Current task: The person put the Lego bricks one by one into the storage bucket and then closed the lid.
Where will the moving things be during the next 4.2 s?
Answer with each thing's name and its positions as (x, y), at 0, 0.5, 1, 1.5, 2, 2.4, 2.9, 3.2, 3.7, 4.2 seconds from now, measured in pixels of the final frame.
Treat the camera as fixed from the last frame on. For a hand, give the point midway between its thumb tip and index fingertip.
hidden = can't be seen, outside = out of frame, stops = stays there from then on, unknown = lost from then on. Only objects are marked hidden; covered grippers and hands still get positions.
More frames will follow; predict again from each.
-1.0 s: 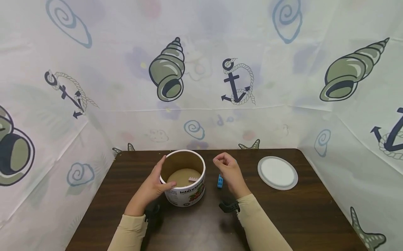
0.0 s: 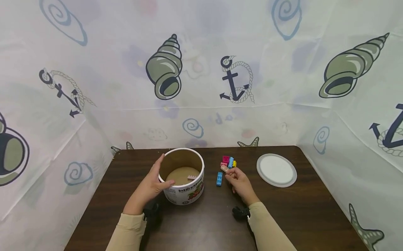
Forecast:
blue long Lego brick: (219, 179) (219, 179) (220, 179) (222, 180) (222, 180) (224, 179) (222, 180) (225, 176) (207, 154) (184, 153)
right hand: (221, 174) (214, 178) (213, 180) (213, 181) (215, 182) (217, 174) (219, 178) (222, 172) (200, 149) (183, 149)

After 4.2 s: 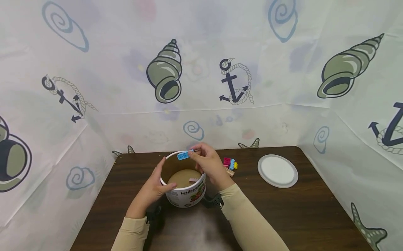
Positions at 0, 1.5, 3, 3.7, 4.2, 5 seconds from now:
blue long Lego brick: (185, 155) (184, 176) stops
right hand: (184, 152) (208, 162) (226, 173) stops

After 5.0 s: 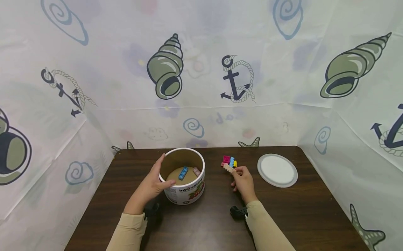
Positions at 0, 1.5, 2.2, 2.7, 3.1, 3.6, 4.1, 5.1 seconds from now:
cream long Lego brick: (229, 169) (213, 156) (185, 149) (187, 180) stops
right hand: (227, 171) (214, 152) (188, 143) (192, 146) (198, 149) (236, 153) (239, 156) (229, 164)

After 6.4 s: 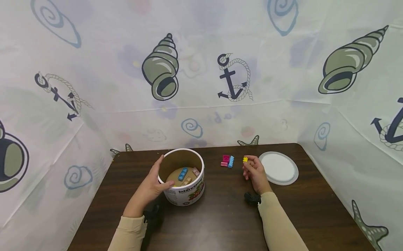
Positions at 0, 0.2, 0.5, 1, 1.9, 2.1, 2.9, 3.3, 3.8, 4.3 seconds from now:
small yellow Lego brick: (245, 160) (243, 161) (234, 156) (206, 145) hidden hidden hidden hidden hidden hidden
right hand: (239, 159) (237, 160) (227, 156) (200, 145) (192, 153) (201, 150) (226, 153) (230, 163) (222, 165) (222, 166)

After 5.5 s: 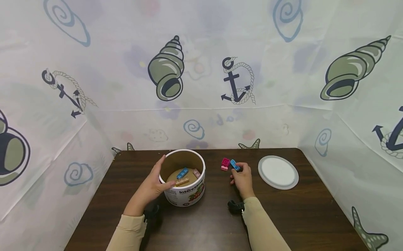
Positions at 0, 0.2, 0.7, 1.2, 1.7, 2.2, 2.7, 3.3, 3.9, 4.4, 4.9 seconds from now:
light blue long Lego brick: (235, 165) (235, 165) (235, 164) (234, 164) (225, 147) (199, 157) (191, 157) (186, 176) stops
right hand: (228, 167) (230, 167) (233, 163) (233, 163) (223, 149) (199, 156) (192, 159) (206, 155) (232, 156) (229, 161) (223, 163)

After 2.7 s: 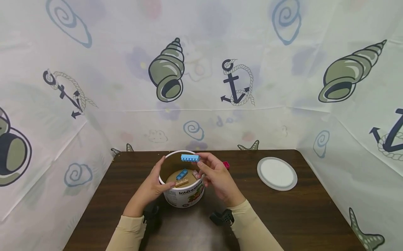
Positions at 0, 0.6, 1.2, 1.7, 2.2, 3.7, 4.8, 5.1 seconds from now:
light blue long Lego brick: (190, 158) (185, 177) (185, 177) (185, 177) (185, 177) hidden hidden hidden
right hand: (192, 159) (206, 156) (231, 157) (228, 162) (222, 164) stops

